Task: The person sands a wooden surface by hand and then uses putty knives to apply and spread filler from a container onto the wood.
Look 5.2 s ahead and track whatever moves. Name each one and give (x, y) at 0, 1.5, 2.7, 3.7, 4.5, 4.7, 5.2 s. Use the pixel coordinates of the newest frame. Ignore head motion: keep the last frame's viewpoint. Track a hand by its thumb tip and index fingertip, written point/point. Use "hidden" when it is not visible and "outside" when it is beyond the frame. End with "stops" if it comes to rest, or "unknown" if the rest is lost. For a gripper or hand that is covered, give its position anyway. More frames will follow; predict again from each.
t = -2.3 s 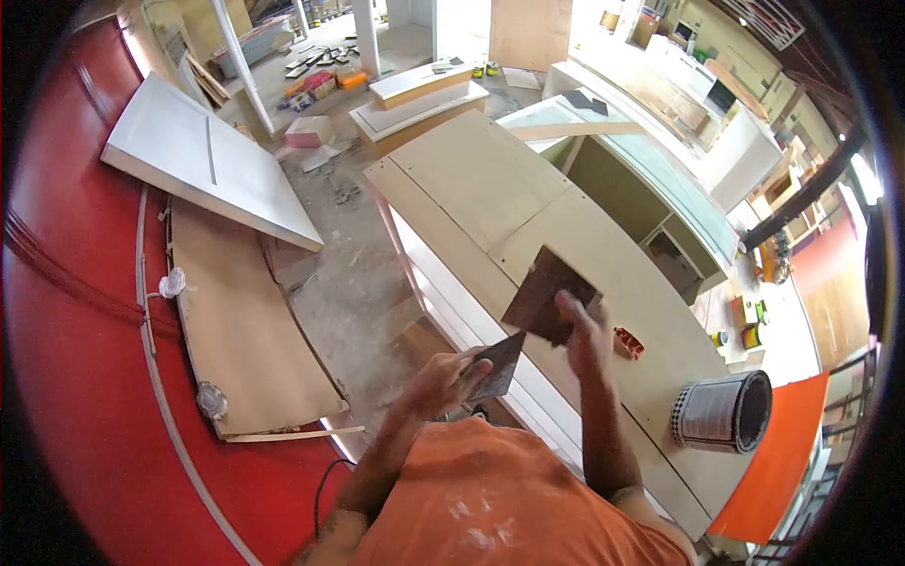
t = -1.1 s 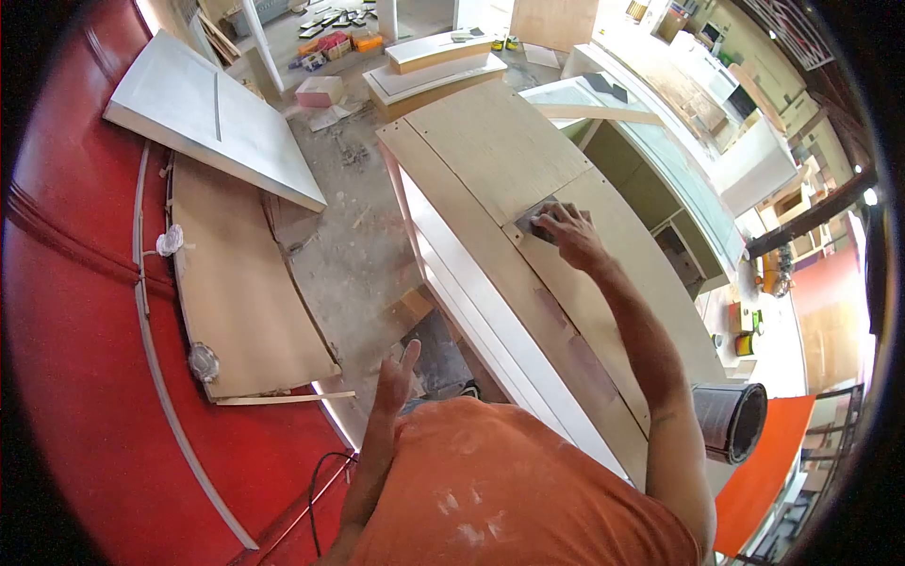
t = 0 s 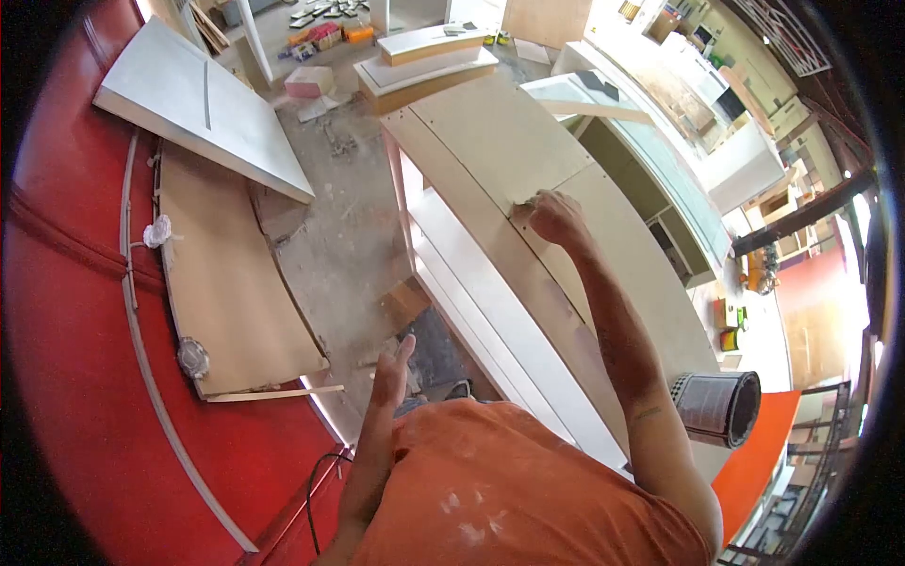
large dark metal putty scraper: (431, 354) (517, 297) (448, 339) (476, 314) (507, 288) (528, 306) (542, 334)
smaller brownish metal putty scraper: (526, 212) (561, 312) (541, 232) (514, 337) (572, 336) (579, 328) (580, 337)
left hand: (410, 341)/(407, 348) (510, 310)/(508, 305) (426, 329)/(424, 345) (466, 309)/(478, 291) (483, 299)/(487, 289) (525, 325)/(518, 320) (515, 315)/(526, 299)
right hand: (530, 213)/(531, 214) (581, 307)/(569, 304) (558, 240)/(535, 226) (524, 350)/(519, 326) (586, 340)/(580, 333) (593, 334)/(584, 324) (572, 354)/(574, 323)

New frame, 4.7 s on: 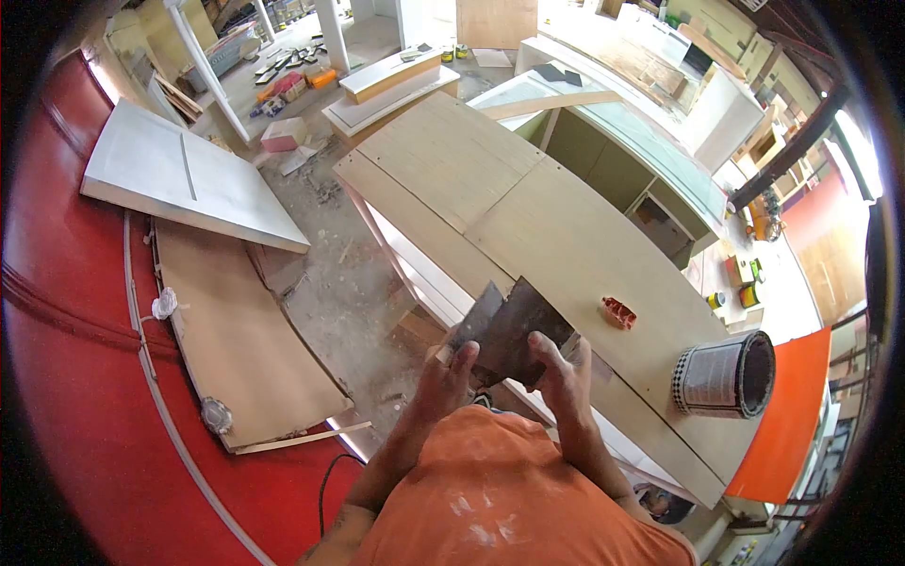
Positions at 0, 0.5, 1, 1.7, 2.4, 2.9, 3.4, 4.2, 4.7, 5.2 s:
large dark metal putty scraper: (474, 320) (484, 345) (472, 311) (434, 347) (429, 347) (435, 353) (432, 344) (442, 349) (424, 318) (417, 347)
smaller brownish metal putty scraper: (525, 333) (529, 341) (533, 349) (512, 247) (486, 255) (485, 244) (480, 252) (481, 289) (474, 347) (522, 270)
left hand: (469, 339)/(470, 334) (448, 332)/(466, 314) (450, 319)/(461, 326) (409, 341)/(420, 362) (408, 339)/(414, 361) (416, 340)/(422, 349) (398, 330)/(418, 325) (419, 337)/(426, 313) (415, 326)/(419, 320) (409, 350)/(409, 354)
right hand: (538, 337)/(533, 327) (526, 359)/(516, 329) (554, 348)/(549, 343) (521, 258)/(510, 244) (504, 265)/(496, 255) (503, 249)/(497, 249) (487, 265)/(472, 253) (497, 306)/(484, 289) (484, 333)/(485, 332) (533, 261)/(529, 257)

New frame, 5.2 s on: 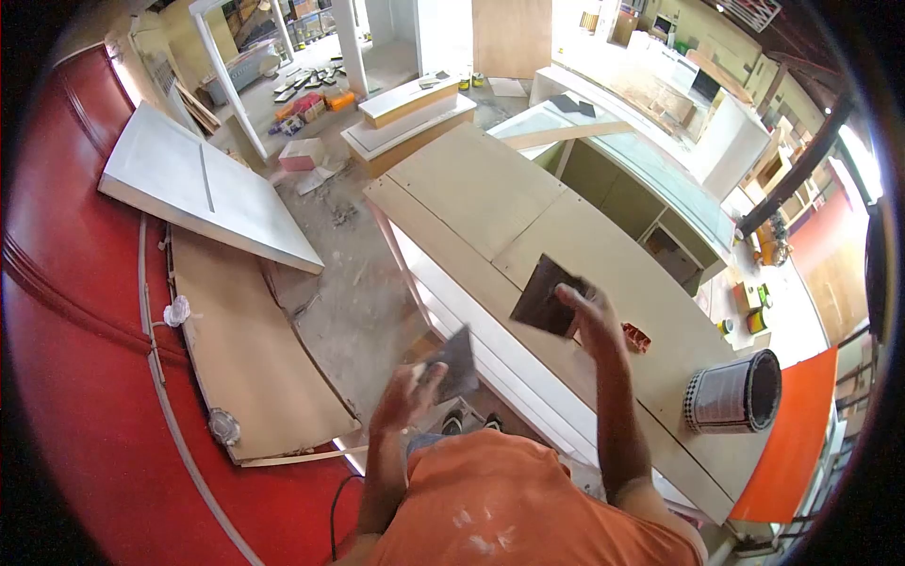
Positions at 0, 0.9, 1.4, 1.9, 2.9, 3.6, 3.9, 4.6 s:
large dark metal putty scraper: (451, 366) (439, 390) (449, 398) (434, 403) (517, 384) (597, 394) (583, 393) (593, 406)
smaller brownish metal putty scraper: (550, 296) (545, 211) (547, 207) (564, 210) (773, 321) (734, 390) (744, 391) (785, 397)
left hand: (445, 368)/(442, 373) (423, 386)/(419, 397) (434, 393)/(430, 396) (422, 399)/(421, 407) (501, 366)/(500, 366) (593, 369)/(590, 367) (577, 372)/(577, 370) (592, 382)/(591, 377)
right hand: (562, 287)/(556, 284) (566, 221)/(541, 219) (564, 211)/(541, 211) (574, 212)/(563, 209) (783, 342)/(785, 328) (726, 401)/(725, 399) (740, 402)/(741, 403) (793, 409)/(792, 401)

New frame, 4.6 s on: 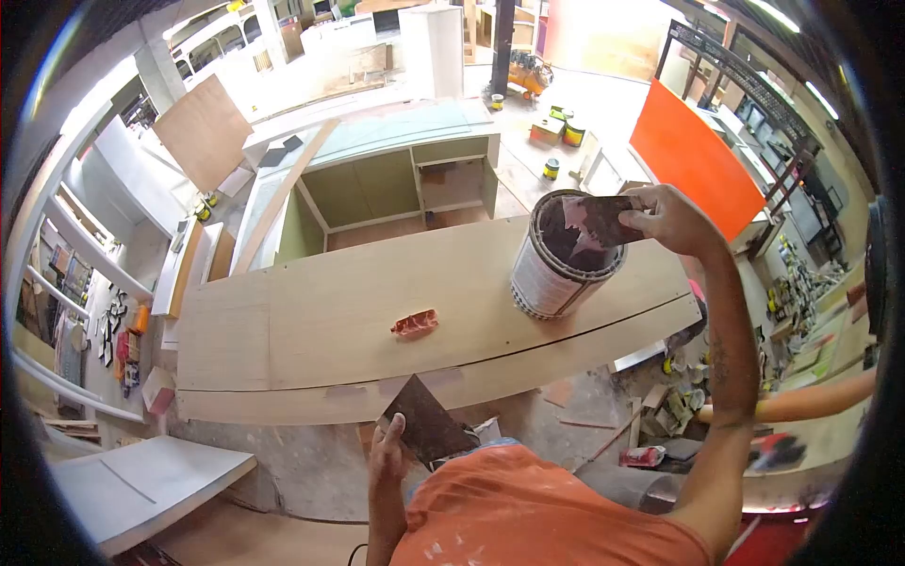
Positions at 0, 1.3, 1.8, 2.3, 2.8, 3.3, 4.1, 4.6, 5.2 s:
large dark metal putty scraper: (426, 422) (425, 416) (385, 419) (343, 447) (337, 460) (342, 429) (366, 413) (391, 418) (384, 441)
smaller brownish metal putty scraper: (605, 221) (473, 367) (423, 416) (381, 433) (387, 412) (394, 392) (421, 339) (484, 376) (435, 333)
left hand: (397, 414)/(402, 402) (386, 398)/(416, 383) (339, 411)/(363, 395) (304, 436)/(325, 421) (296, 447)/(316, 429) (312, 423)/(330, 405) (333, 407)/(348, 391) (357, 416)/(368, 401) (349, 440)/(356, 430)
right hand: (628, 221)/(619, 213) (510, 394)/(475, 398) (418, 433)/(416, 405) (375, 441)/(371, 423) (351, 442)/(345, 420) (381, 415)/(379, 393) (417, 362)/(412, 338) (456, 381)/(444, 380) (451, 340)/(433, 328)

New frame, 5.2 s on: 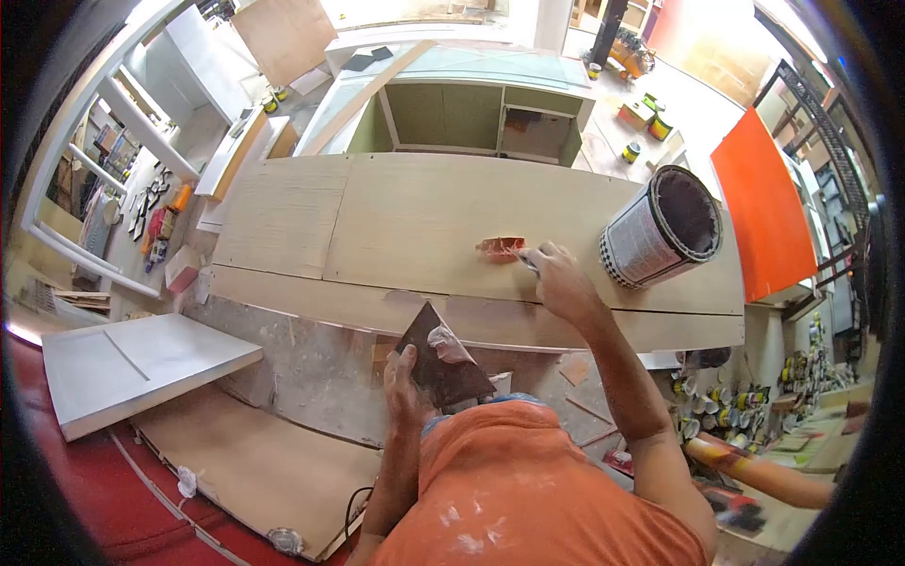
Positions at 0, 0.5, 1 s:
smaller brownish metal putty scraper: (530, 260) (520, 265) (521, 277)

